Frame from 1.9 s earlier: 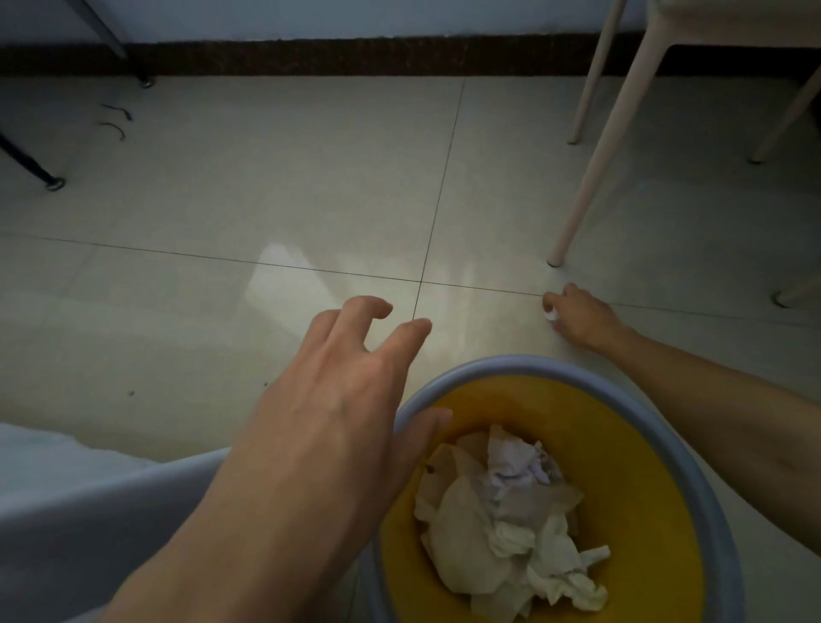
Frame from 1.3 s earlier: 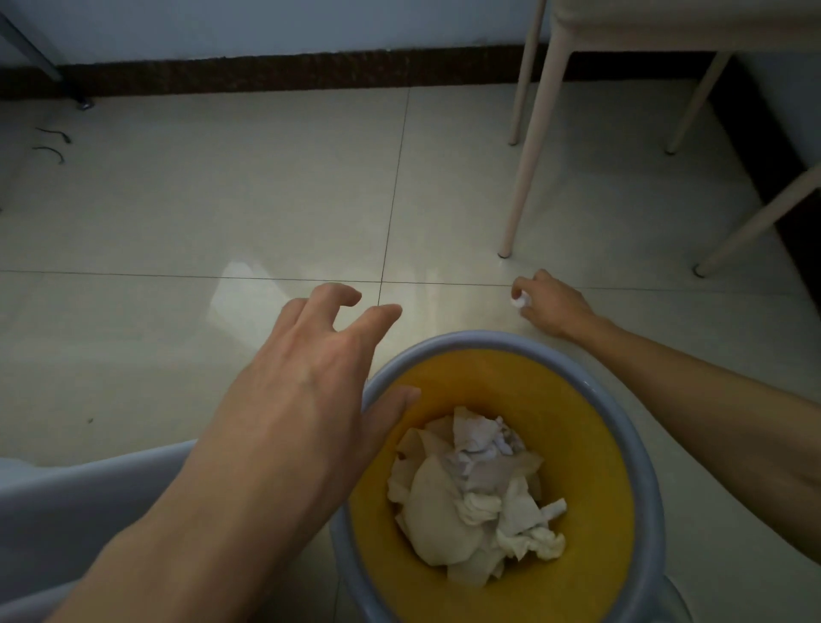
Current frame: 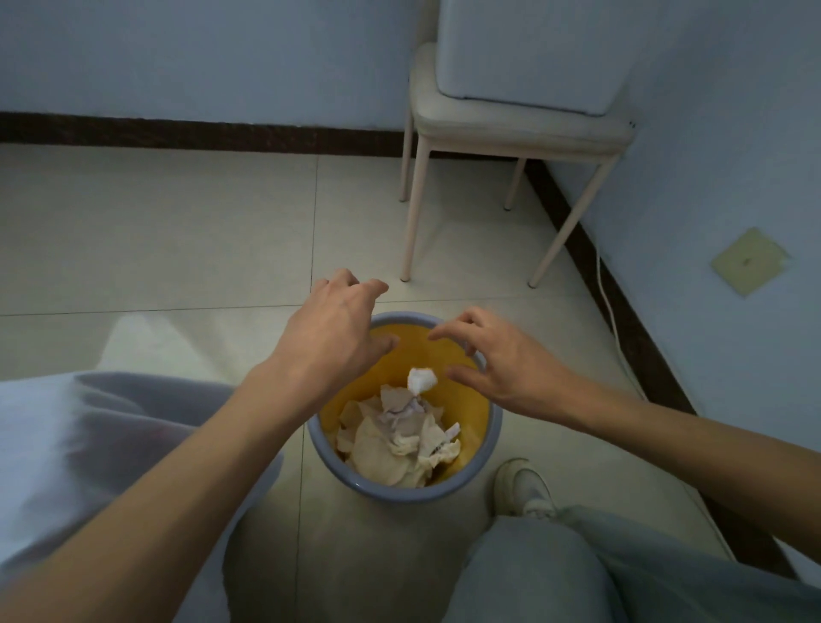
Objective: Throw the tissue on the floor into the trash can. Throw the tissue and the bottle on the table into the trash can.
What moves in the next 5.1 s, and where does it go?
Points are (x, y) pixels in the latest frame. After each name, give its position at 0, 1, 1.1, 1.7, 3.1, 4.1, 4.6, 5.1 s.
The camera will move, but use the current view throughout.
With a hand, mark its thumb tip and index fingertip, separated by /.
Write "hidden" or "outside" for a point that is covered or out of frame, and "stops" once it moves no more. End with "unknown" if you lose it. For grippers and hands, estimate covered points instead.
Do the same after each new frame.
small white tissue wad: (421, 380) (433, 398) (433, 398) hidden hidden hidden hidden hidden
left hand: (399, 326)/(383, 267) (407, 335)/(392, 269) (410, 310)/(384, 245) unknown
right hand: (441, 366)/(431, 333) (459, 330)/(457, 281) (471, 287)/(466, 237) unknown

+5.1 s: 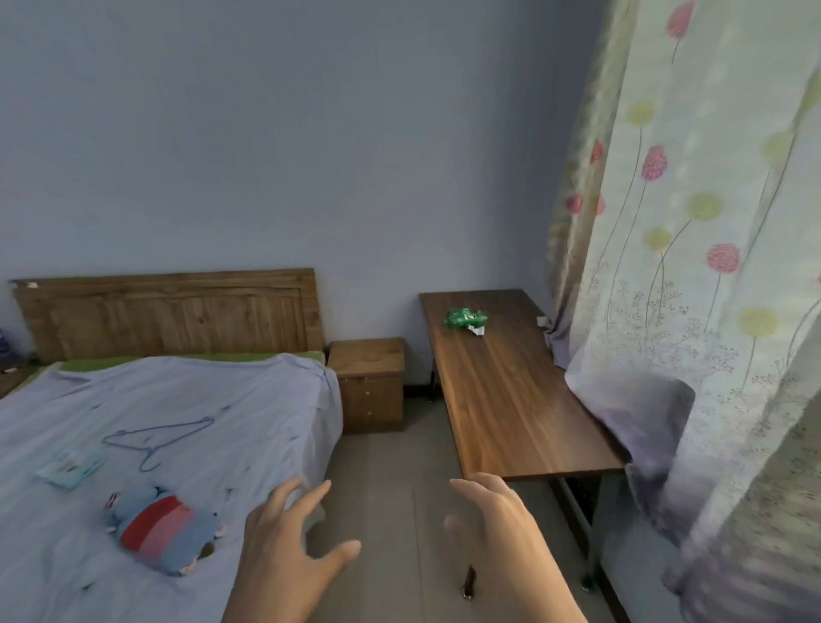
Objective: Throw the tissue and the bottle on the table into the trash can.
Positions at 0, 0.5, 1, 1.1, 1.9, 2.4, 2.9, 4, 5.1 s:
crumpled bluish-white paper: (477, 330) (477, 330) (477, 330) (477, 330) (477, 330) (475, 330) (477, 337) (516, 302) (496, 289)
crumpled white tissue: (543, 321) (543, 321) (543, 321) (543, 321) (543, 321) (543, 321) (543, 321) (542, 330) (515, 272)
left hand: (368, 547)/(335, 478) (343, 359)/(330, 331) (381, 275)/(374, 257) (388, 270)/(382, 252) (446, 253)/(454, 243) (467, 264)/(478, 255) (479, 268)/(490, 260) (533, 328)/(552, 328) (510, 268)/(519, 267)
right hand: (455, 515)/(455, 482) (399, 357)/(406, 342) (418, 270)/(424, 262) (420, 264)/(426, 257) (470, 286)/(479, 286) (465, 329)/(480, 324) (471, 336)/(480, 336) (509, 297)/(519, 294) (492, 282)/(498, 280)

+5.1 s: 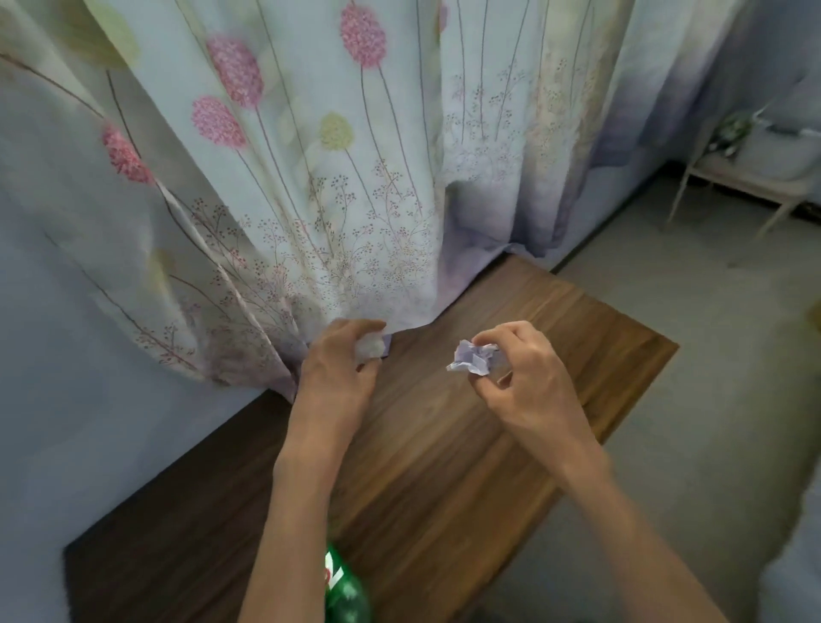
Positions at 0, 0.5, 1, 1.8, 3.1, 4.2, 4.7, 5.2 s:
crumpled bluish-white paper: (473, 358) outside outside outside outside hidden hidden hidden
crumpled white tissue: (371, 347) (728, 356) outside outside outside hidden hidden hidden
left hand: (374, 353)/(383, 318) (726, 370)/(770, 333) outside outside outside outside outside outside
right hand: (466, 369)/(473, 343) outside outside outside outside outside outside outside

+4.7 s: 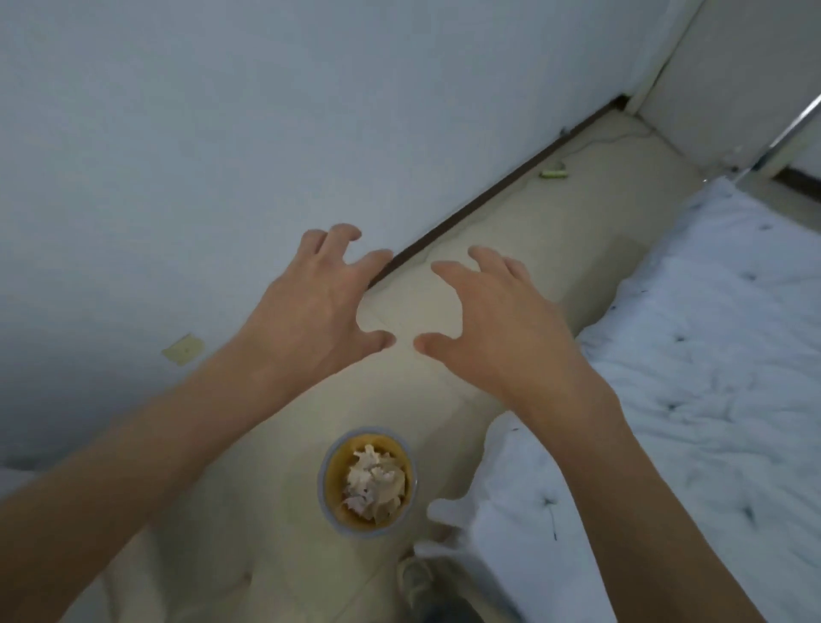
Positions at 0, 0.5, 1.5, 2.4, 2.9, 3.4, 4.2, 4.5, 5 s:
left hand: (401, 336)/(390, 243) outside unknown

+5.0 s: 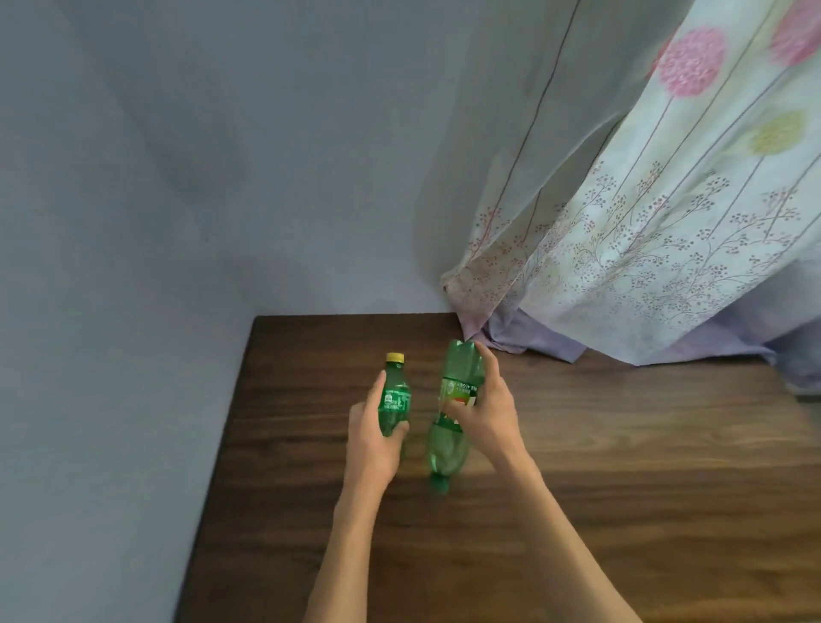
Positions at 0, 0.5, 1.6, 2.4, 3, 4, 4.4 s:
small green bottle with yellow cap: (394, 398) (589, 327) outside outside outside hidden hidden
tall green 7-Up bottle: (455, 409) (744, 392) outside outside outside hidden hidden
left hand: (403, 424)/(382, 371) (610, 362)/(598, 266) outside outside unknown
right hand: (443, 403)/(472, 342) (716, 380)/outside unknown

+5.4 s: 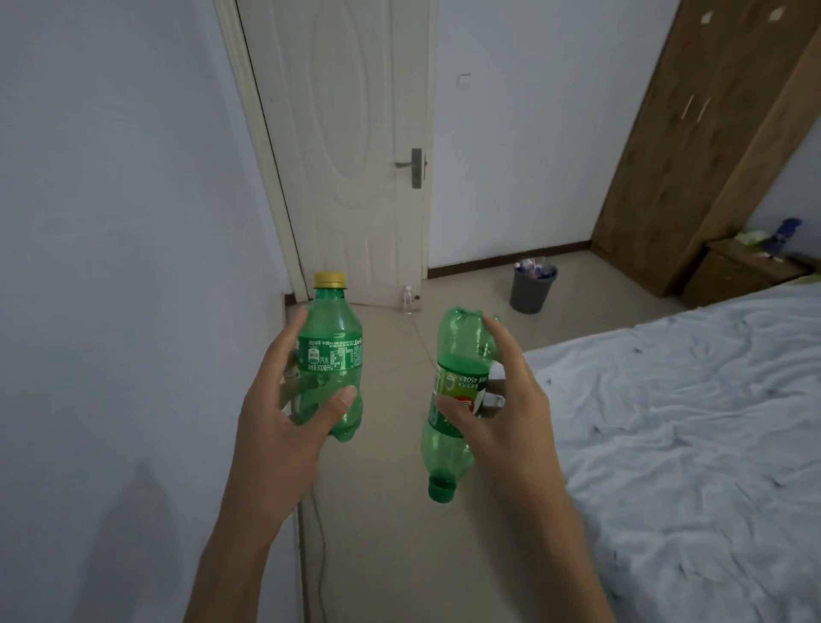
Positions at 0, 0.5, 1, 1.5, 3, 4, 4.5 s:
small green bottle with yellow cap: (330, 358) (298, 221) (351, 164) (410, 122) (545, 124) (532, 247) (528, 257)
tall green 7-Up bottle: (458, 399) (367, 243) (400, 191) (443, 146) (562, 135) (547, 260) (543, 269)
left hand: (348, 389)/(303, 311) (308, 241)/(282, 194) (356, 180)/(344, 144) (411, 135)/(408, 105) (544, 131)/(546, 115) (529, 252)/(536, 243) (526, 261)/(533, 255)
right hand: (443, 398)/(486, 317) (361, 243)/(382, 192) (396, 193)/(418, 157) (441, 149)/(464, 118) (560, 136)/(583, 121) (548, 258)/(563, 256) (542, 268)/(559, 267)

